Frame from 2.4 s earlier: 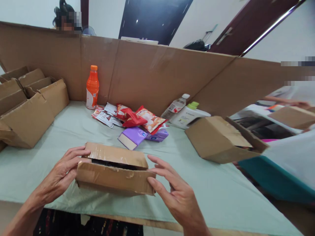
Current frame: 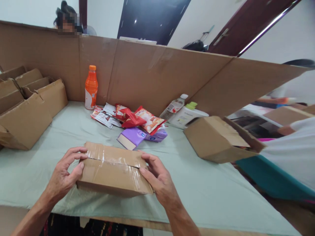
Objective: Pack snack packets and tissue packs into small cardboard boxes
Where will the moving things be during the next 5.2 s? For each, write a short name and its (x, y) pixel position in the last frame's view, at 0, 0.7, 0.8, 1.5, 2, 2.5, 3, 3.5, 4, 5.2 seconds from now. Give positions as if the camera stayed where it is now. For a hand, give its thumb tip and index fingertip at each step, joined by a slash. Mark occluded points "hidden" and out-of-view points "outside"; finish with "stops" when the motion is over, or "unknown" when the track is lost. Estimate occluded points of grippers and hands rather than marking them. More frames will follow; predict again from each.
taped cardboard box: (113, 169) (113, 170) (113, 170) (116, 169) (125, 173) outside outside (269, 176) stops
purple tissue pack: (131, 138) (131, 138) (131, 138) (131, 138) (131, 138) (131, 138) (131, 138) (131, 138) (128, 134) (127, 132)
left hand: (81, 161)/(87, 159) (80, 162)/(86, 160) (80, 162)/(86, 161) (79, 160)/(84, 160) (87, 157)/(92, 156) (118, 175)/(123, 162) (117, 176)/(120, 171) (116, 185)/(124, 182) (117, 192)/(122, 189) (19, 126)/(4, 111)
right hand: (140, 166)/(139, 158) (140, 164)/(139, 152) (140, 166)/(139, 153) (139, 211)/(130, 162) (140, 204)/(139, 169) (273, 219)/(282, 208) (302, 194)/outside (234, 205)/(233, 205) (129, 149)/(128, 143) (121, 158)/(118, 153)

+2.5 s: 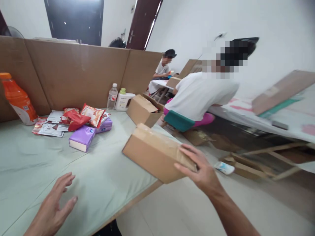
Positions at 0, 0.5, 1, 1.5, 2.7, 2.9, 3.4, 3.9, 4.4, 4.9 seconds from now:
taped cardboard box: (157, 153) (172, 129) (138, 148) stops
narrow open cardboard box: outside outside outside outside outside outside outside (43, 186) (38, 188) (35, 190)
purple tissue pack: (82, 138) (82, 138) (82, 138) (78, 143) (76, 141) stops
left hand: (71, 195)/(74, 177) (76, 195)/(80, 186) (76, 205)/(84, 196) (81, 212)/(85, 205) outside outside outside outside outside/(8, 210) outside
right hand: (173, 162)/(175, 151) (181, 136)/(191, 135) (159, 163)/(160, 162) (84, 157)/(83, 150) (82, 168)/(79, 164) (81, 168)/(79, 164) (84, 157)/(83, 157) (78, 166)/(76, 166) (75, 169)/(73, 169) (76, 169)/(75, 170)

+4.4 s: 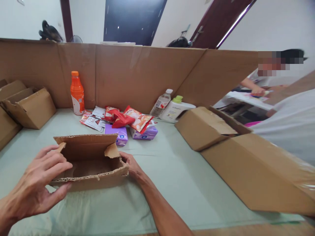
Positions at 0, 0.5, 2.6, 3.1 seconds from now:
narrow open cardboard box: (90, 164) (88, 165) (84, 160) (84, 160)
red snack bag: (122, 119) (122, 119) (158, 171) (156, 186)
left hand: (66, 177)/(74, 171) (54, 183)/(60, 176) unknown
right hand: (114, 162)/(111, 160) (114, 162)/(112, 162) (177, 180)/(179, 170) (186, 201)/(176, 186)

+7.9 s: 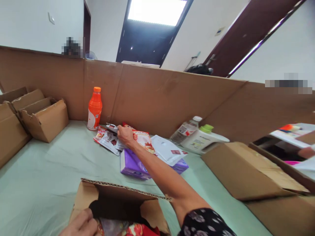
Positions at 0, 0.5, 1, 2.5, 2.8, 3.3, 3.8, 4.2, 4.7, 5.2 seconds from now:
narrow open cardboard box: hidden (127, 225) (129, 232) (122, 221) (123, 217) (123, 222) (129, 210) (125, 219) (123, 208) (126, 214)
white and brown flat pouch: (112, 128) (198, 151) hidden (107, 210) (111, 205) (126, 221) stops
white and brown flat pouch: (167, 150) (167, 150) (167, 150) (167, 150) (167, 150) (167, 150) (195, 148) (179, 202) (111, 185) (114, 192)
right hand: (114, 132)/(116, 129) (199, 155)/(188, 147) unknown

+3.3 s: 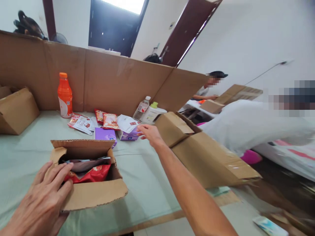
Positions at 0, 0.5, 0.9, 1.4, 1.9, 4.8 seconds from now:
narrow open cardboard box: (90, 174) (91, 161) (78, 182) (72, 179) (82, 177) (143, 135)
white and brown flat pouch: (127, 123) (139, 118) (116, 145) (83, 156) (85, 161) hidden
left hand: (68, 202)/(73, 189) (74, 192)/(75, 186) (69, 195)/(67, 195) (67, 201)/(66, 197) (62, 203)/(73, 187) (113, 205)/(111, 191)
right hand: (135, 124)/(136, 130) (136, 117)/(136, 125) (122, 151)/(123, 156) (99, 159)/(92, 161) (97, 161)/(91, 168) unknown

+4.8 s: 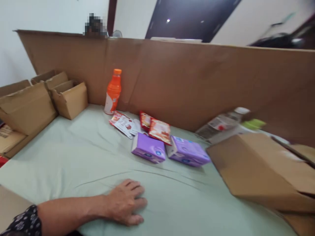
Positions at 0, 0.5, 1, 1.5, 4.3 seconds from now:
small open cardboard box: (70, 100) (70, 100) (70, 100) (71, 101) (112, 161)
purple tissue pack: (149, 148) (149, 148) (149, 148) (149, 148) (208, 156)
left hand: (144, 222)/(144, 205) (144, 224)/(141, 205) (119, 175)/(122, 169) (71, 98)/(68, 93) (89, 180)/(90, 151)

